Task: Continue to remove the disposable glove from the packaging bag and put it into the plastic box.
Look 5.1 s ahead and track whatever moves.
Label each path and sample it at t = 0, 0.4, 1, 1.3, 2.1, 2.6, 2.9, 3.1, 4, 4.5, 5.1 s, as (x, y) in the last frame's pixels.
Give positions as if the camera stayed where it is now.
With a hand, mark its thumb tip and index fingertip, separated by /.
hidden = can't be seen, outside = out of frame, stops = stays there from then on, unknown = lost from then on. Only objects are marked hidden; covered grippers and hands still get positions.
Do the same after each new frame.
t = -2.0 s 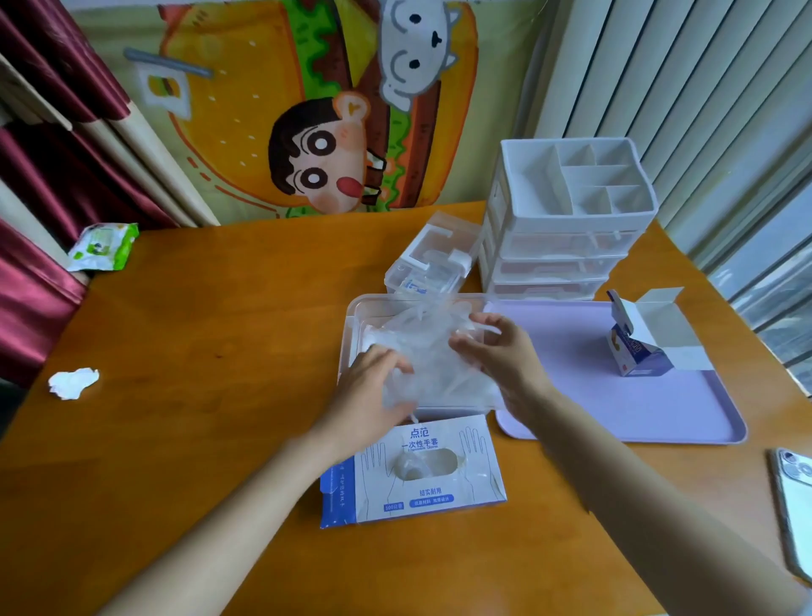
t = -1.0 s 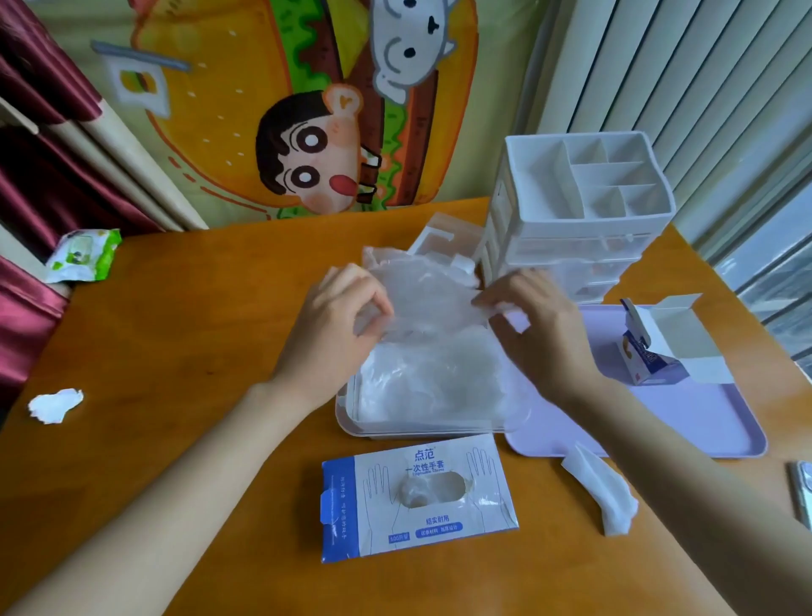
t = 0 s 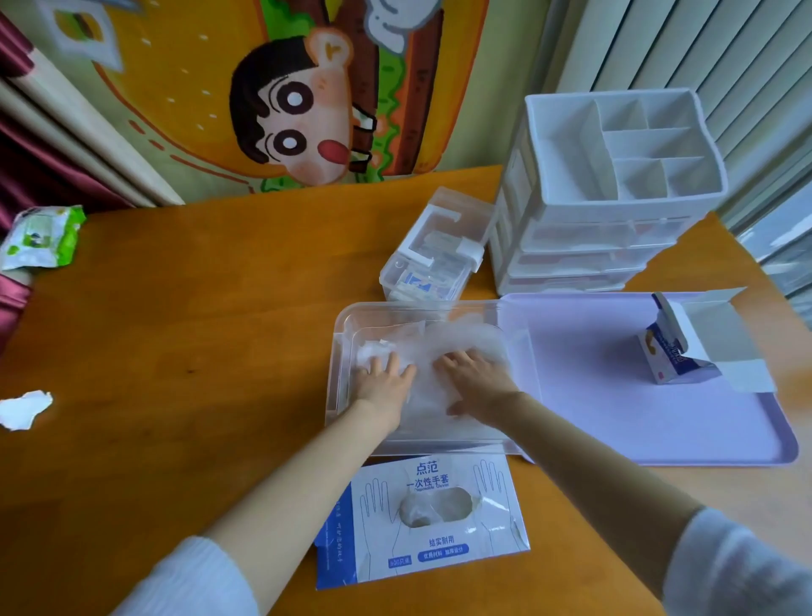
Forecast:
clear disposable glove: hidden hidden hidden (424, 516) (473, 472) (469, 432) (466, 417) (458, 396) (426, 367) (434, 361) (434, 369)
left hand: (385, 411)/(410, 360) (377, 403)/(410, 360) (423, 493)/(441, 466) (426, 525)/(420, 470) (416, 536)/(415, 468) (455, 447)/(449, 365) (423, 376)/(413, 389) (424, 348)/(422, 356) (378, 383)/(394, 380) (408, 392)/(420, 374) (387, 407)/(419, 364)
right hand: (445, 405)/(436, 355) (452, 395)/(438, 358) (445, 502)/(440, 489) (416, 511)/(443, 527) (508, 433)/(513, 455) (519, 399)/(484, 399) (561, 366)/(506, 343) (452, 382)/(467, 308) (472, 391)/(437, 388) (433, 402)/(419, 394) (456, 399)/(437, 353)

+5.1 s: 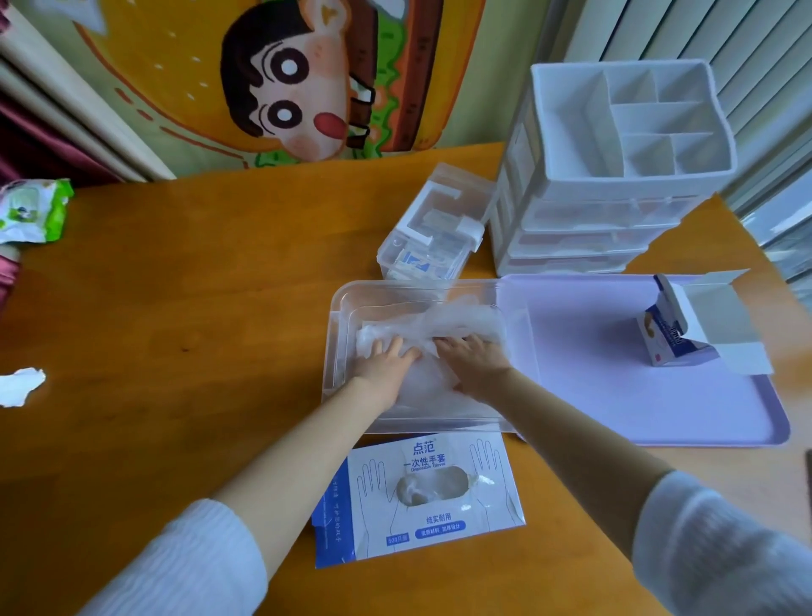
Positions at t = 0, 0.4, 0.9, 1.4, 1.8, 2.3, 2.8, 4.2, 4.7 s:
clear disposable glove: hidden hidden hidden (430, 483) (459, 477) (468, 424) (460, 441) (434, 422) (481, 221)
left hand: (384, 387)/(416, 345) (402, 354)/(417, 331) (385, 481)/(398, 453) (400, 504)/(401, 444) (399, 508)/(401, 446) (418, 455)/(423, 423) (436, 416)/(436, 407) (401, 334)/(404, 349) (402, 228)/(398, 233)
right hand: (453, 379)/(435, 333) (434, 379)/(422, 369) (435, 483)/(423, 486) (447, 475)/(444, 480) (491, 438)/(479, 449) (548, 392)/(506, 401) (549, 377)/(510, 375) (473, 403)/(481, 405) (551, 205)/(555, 213)

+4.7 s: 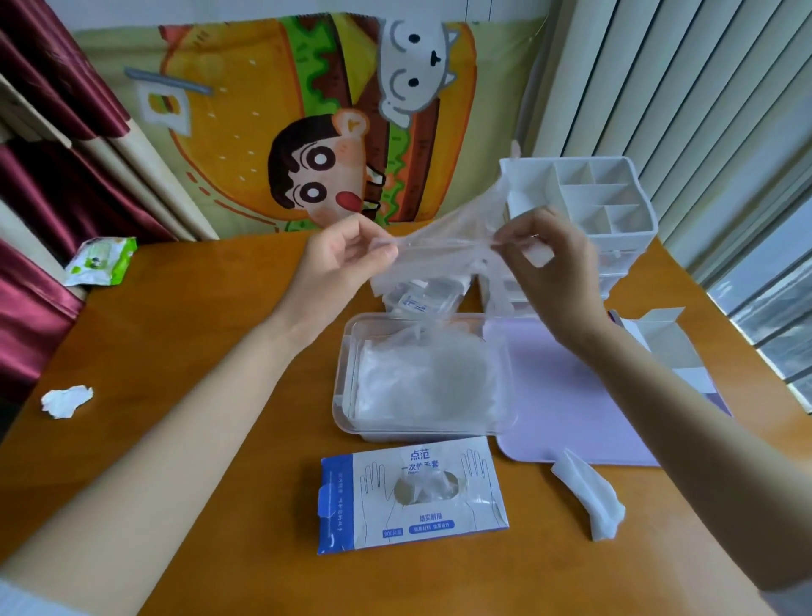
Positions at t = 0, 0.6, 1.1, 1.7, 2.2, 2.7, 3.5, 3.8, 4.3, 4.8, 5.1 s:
clear disposable glove: (450, 248) (415, 358) (418, 363) (422, 382) (426, 377) hidden hidden hidden hidden hidden hidden
clear disposable glove: hidden hidden hidden hidden hidden hidden (450, 475) (461, 399) (448, 434) (403, 431) (438, 370)
left hand: (399, 250)/(396, 252) (379, 388)/(384, 392) (382, 364)/(402, 352) (389, 418)/(412, 368) (385, 400)/(405, 369) (397, 440)/(426, 426) (419, 506)/(418, 448) (412, 505)/(417, 453) (456, 427)/(451, 396) (442, 393)/(447, 395) (415, 364)/(415, 362)
right hand: (498, 240)/(499, 244) (455, 378)/(431, 384) (431, 356)/(418, 355) (449, 400)/(438, 352) (447, 404)/(436, 365) (426, 475)/(428, 450) (490, 439)/(473, 429) (520, 367)/(513, 367) (465, 386)/(468, 382) (444, 408)/(445, 401) (478, 346)/(486, 356)

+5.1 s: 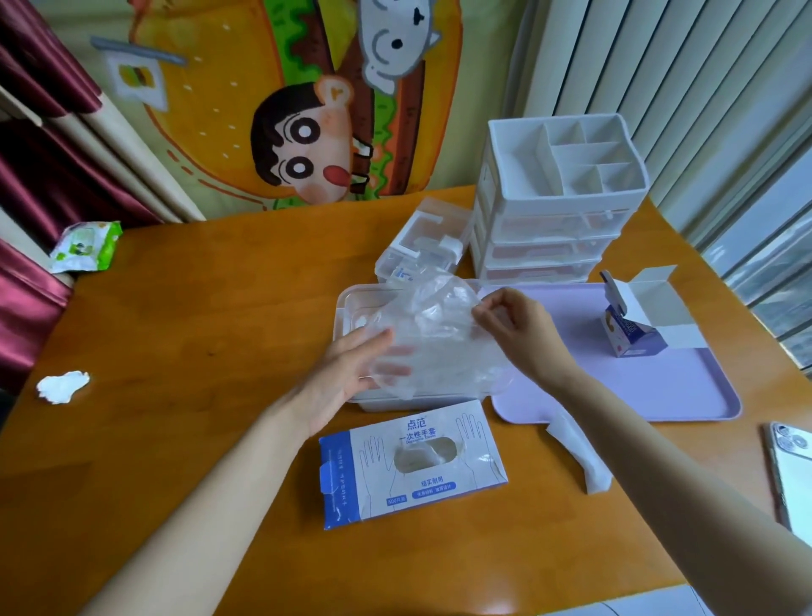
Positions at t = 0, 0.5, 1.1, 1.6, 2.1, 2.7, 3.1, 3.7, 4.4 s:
clear disposable glove: (431, 333) (415, 306) (414, 332) (418, 338) (418, 342) (419, 354) (422, 345) hidden hidden
left hand: (407, 326)/(408, 327) (390, 267)/(390, 271) (374, 300)/(374, 292) (369, 337)/(385, 311) (394, 352)/(399, 335) (375, 388)/(401, 344) (386, 348)/(403, 325) (415, 473)/(413, 423) (419, 479)/(409, 423)
right hand: (471, 309)/(479, 318) (446, 307)/(454, 315) (453, 308)/(459, 321) (454, 324)/(455, 324) (418, 345)/(399, 331) (446, 376)/(429, 324) (431, 334)/(424, 321) (412, 446)/(432, 445) (467, 415)/(467, 424)

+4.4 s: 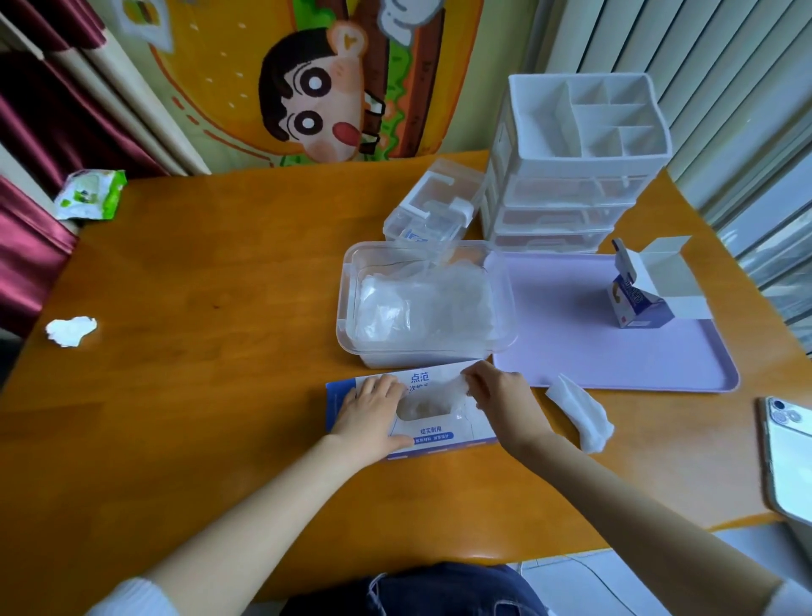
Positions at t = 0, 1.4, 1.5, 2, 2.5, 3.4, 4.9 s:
clear disposable glove: (441, 395) (455, 407) (460, 403) (485, 346) (471, 354) (433, 355) (422, 263)
left hand: (419, 431)/(411, 379) (417, 440)/(434, 411) (418, 439)/(432, 411) (422, 407)/(424, 393) (453, 311)/(451, 312) (401, 307)/(403, 329) (418, 225)/(422, 237)
right hand: (470, 372)/(469, 382) (468, 380)/(465, 386) (477, 371)/(474, 377) (531, 295)/(518, 297) (500, 300)/(483, 304) (463, 362)/(459, 320) (445, 243)/(447, 222)

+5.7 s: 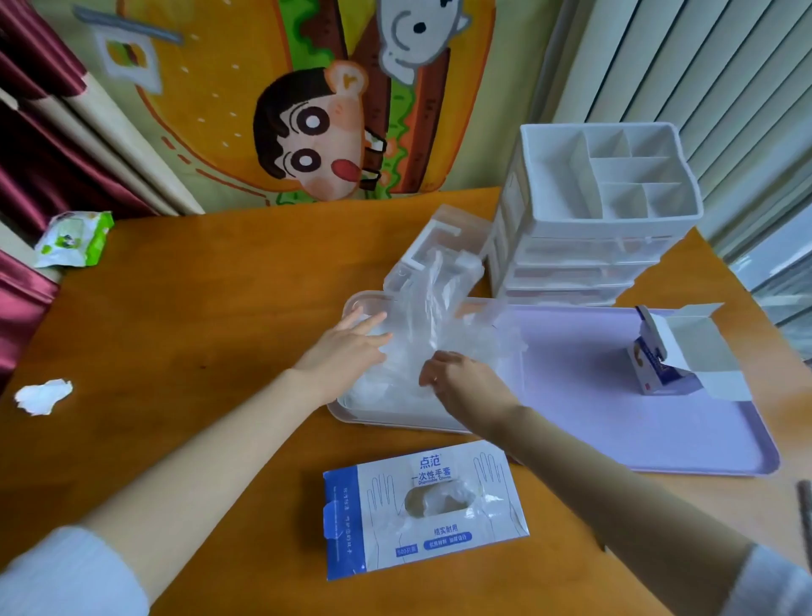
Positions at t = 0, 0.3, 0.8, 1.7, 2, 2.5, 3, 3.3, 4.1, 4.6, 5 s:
clear disposable glove: (431, 324) (431, 342) (428, 365) hidden hidden hidden hidden hidden hidden hidden hidden
clear disposable glove: hidden hidden hidden hidden hidden (438, 488) (485, 461) (474, 431) (431, 454) (435, 413) (449, 468)
blue and white glove packaging bag: (425, 508) (425, 508) (425, 508) (425, 508) (422, 502) (422, 502) (426, 511) (428, 526) stops
left hand: (353, 351)/(399, 346) (370, 336)/(400, 325) (383, 395)/(405, 356) (403, 377)/(428, 331) (427, 501)/(437, 468) (429, 531)/(427, 459) (429, 533)/(427, 463) (435, 499)/(425, 435) (423, 407)/(409, 390) (373, 389)/(377, 392) (439, 392)/(432, 390)
right hand: (439, 377)/(419, 374) (395, 389)/(397, 368) (443, 393)/(440, 343) (439, 417)/(423, 405) (460, 522)/(444, 498) (467, 483)/(470, 483) (533, 421)/(526, 428) (541, 401)/(531, 419) (468, 438)/(480, 407) (530, 437)/(524, 411) (435, 408)/(447, 363)

